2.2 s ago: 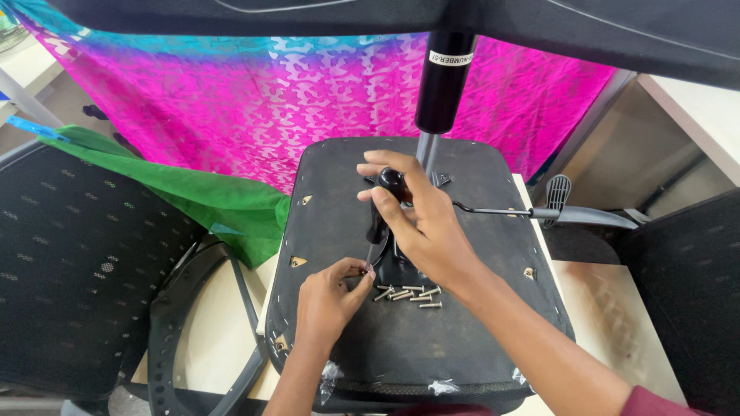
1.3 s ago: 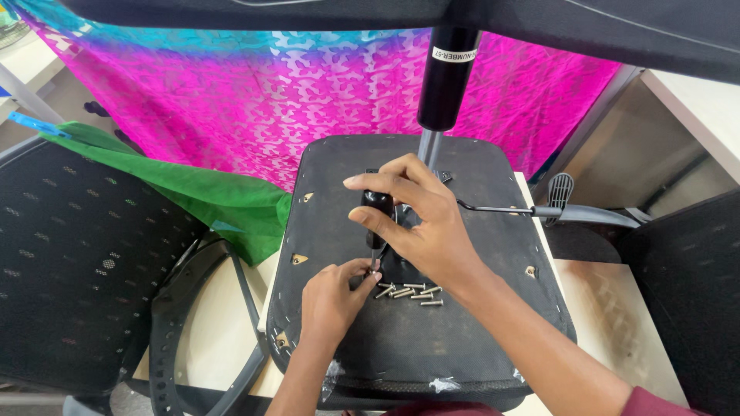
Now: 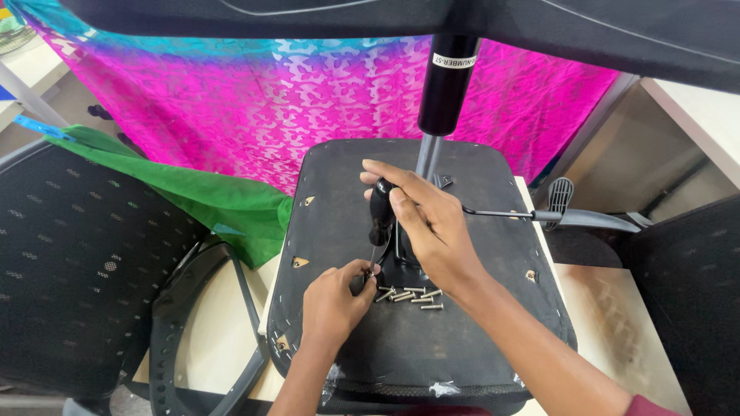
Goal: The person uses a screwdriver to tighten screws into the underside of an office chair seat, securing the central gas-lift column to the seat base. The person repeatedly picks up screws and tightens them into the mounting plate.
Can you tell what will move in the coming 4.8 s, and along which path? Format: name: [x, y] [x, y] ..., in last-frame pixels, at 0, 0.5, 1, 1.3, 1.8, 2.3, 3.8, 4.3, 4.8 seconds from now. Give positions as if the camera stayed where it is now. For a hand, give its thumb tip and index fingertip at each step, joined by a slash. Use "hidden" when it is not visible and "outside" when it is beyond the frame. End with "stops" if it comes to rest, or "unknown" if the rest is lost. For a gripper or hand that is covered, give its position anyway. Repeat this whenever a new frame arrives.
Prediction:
left hand: [372, 280]/[371, 267] [372, 279]/[370, 266] [371, 279]/[371, 266] [372, 279]/[372, 266] [373, 280]/[373, 264] [393, 231]/[361, 210] [396, 235]/[359, 204] [388, 232]/[367, 214] [383, 230]/[369, 209]
right hand: [389, 192]/[372, 170] [365, 205]/[363, 178] [388, 198]/[370, 171] [382, 199]/[365, 172] [372, 201]/[362, 171] [367, 206]/[365, 176] [367, 202]/[358, 168] [366, 207]/[361, 175] [381, 201]/[366, 164]

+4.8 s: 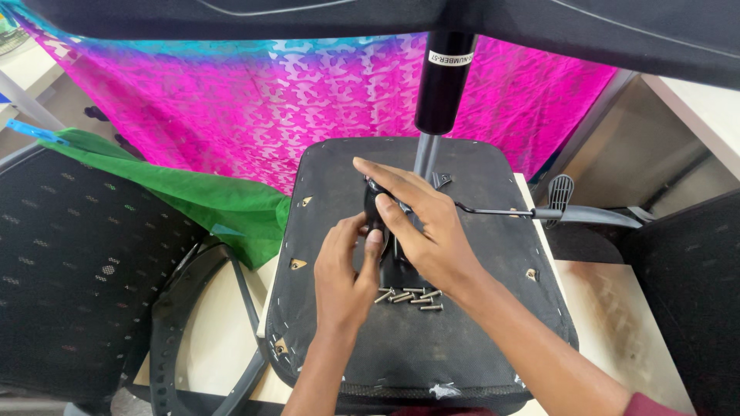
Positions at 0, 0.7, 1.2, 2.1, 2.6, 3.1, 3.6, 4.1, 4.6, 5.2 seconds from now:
left hand: [382, 231]/[368, 211] [385, 232]/[365, 219] [381, 233]/[367, 208] [388, 238]/[361, 222] [384, 238]/[367, 220] [378, 238]/[365, 221] [385, 242]/[361, 225] [386, 238]/[368, 218] [389, 245]/[360, 211] [385, 238]/[368, 220]
right hand: [379, 202]/[365, 166] [371, 201]/[358, 167] [380, 203]/[368, 162] [364, 209]/[357, 177] [369, 208]/[357, 173] [368, 206]/[356, 172] [361, 218]/[359, 188] [368, 207]/[356, 176] [372, 201]/[357, 171] [375, 207]/[363, 178]

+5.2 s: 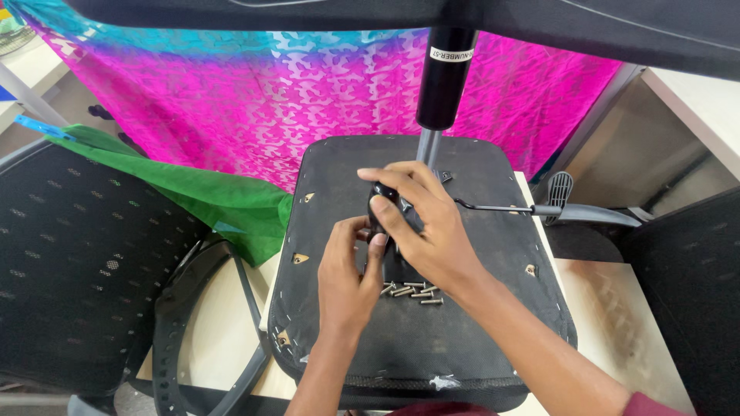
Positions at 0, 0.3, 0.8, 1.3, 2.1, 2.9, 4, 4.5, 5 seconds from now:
right hand: [377, 203]/[365, 174] [366, 211]/[363, 181] [381, 201]/[364, 172] [380, 201]/[365, 169] [371, 210]/[357, 179] [371, 212]/[356, 186] [377, 203]/[365, 181] [371, 217]/[366, 194] [378, 206]/[362, 184]

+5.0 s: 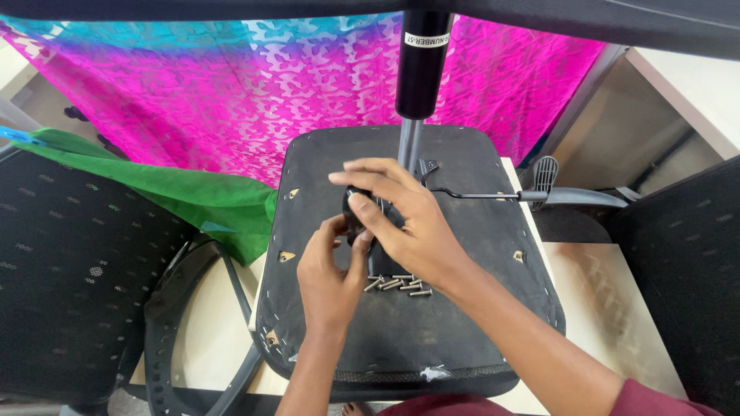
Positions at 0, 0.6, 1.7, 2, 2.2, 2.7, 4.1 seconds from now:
left hand: [367, 231]/[350, 217] [372, 240]/[340, 210] [362, 230]/[347, 207] [367, 229]/[349, 212] [370, 237]/[334, 200] [368, 236]/[347, 224] [363, 231]/[351, 213]
right hand: [354, 201]/[337, 180] [341, 214]/[333, 186] [355, 200]/[339, 166] [357, 201]/[337, 182] [349, 206]/[331, 180] [340, 214]/[334, 189] [361, 196]/[343, 174]

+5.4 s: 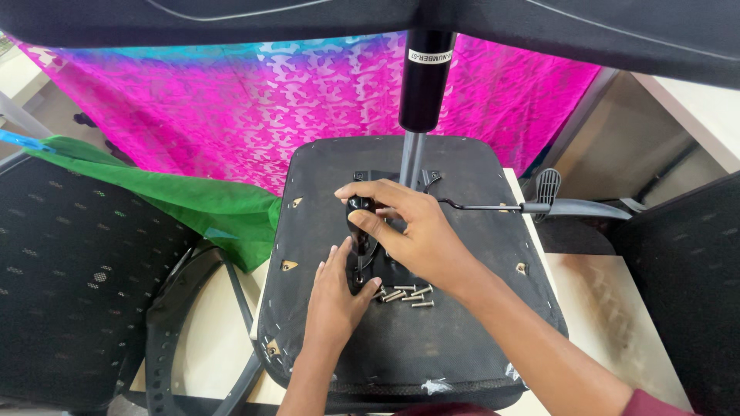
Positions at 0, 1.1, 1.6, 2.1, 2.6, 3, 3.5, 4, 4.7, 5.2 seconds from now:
black-handled screwdriver: [362, 239] [410, 219] [463, 267] [461, 264] [487, 239] [509, 184] [503, 170] [500, 158] [491, 148] [488, 159]
silver screw: hidden [375, 293] [376, 295] [369, 265] [408, 208] [447, 163] [440, 168] [437, 167] stops
left hand: [377, 281]/[344, 237] [375, 296]/[361, 289] [376, 299]/[368, 291] [367, 267]/[361, 263] [405, 209]/[399, 196] [440, 230]/[426, 200] [439, 222]/[425, 203] stops
right hand: [355, 217]/[343, 192] [432, 150]/[429, 131] [400, 238]/[403, 237] [392, 246]/[394, 242] [418, 208]/[414, 204] [456, 166]/[455, 160] [446, 170]/[449, 164] [449, 161]/[448, 157] [444, 172]/[440, 157] [435, 168]/[430, 155]

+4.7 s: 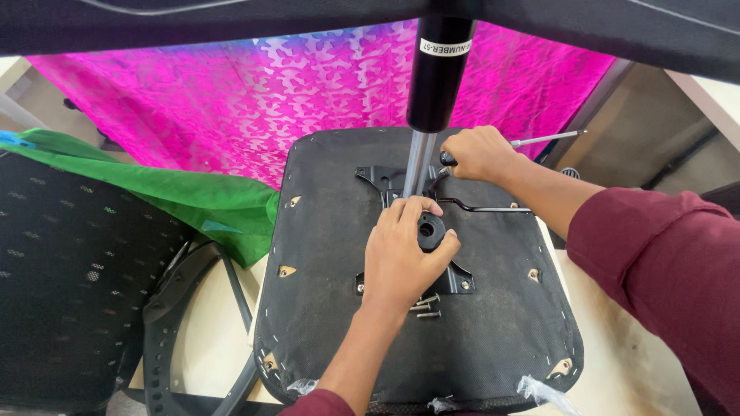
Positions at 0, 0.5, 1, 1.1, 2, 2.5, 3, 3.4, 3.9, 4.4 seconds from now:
black-handled screwdriver: [504, 146] [501, 158] [499, 164] [500, 165] [494, 173] [483, 140] [499, 154] [513, 196] [542, 245] [520, 193]
left hand: [450, 233]/[433, 213] [452, 233]/[435, 214] [449, 236]/[433, 215] [451, 236]/[434, 213] [452, 239]/[434, 216] [451, 239]/[434, 211] [397, 205]/[383, 189] [397, 203]/[369, 204] [392, 221]/[376, 203] [392, 222]/[376, 203]
right hand: [453, 171]/[448, 155] [443, 167]/[438, 153] [438, 170]/[444, 156] [438, 170]/[444, 157] [434, 174]/[444, 159] [452, 122]/[460, 110] [464, 136]/[468, 127] [465, 162]/[466, 155] [468, 218]/[474, 195] [498, 147]/[491, 123]

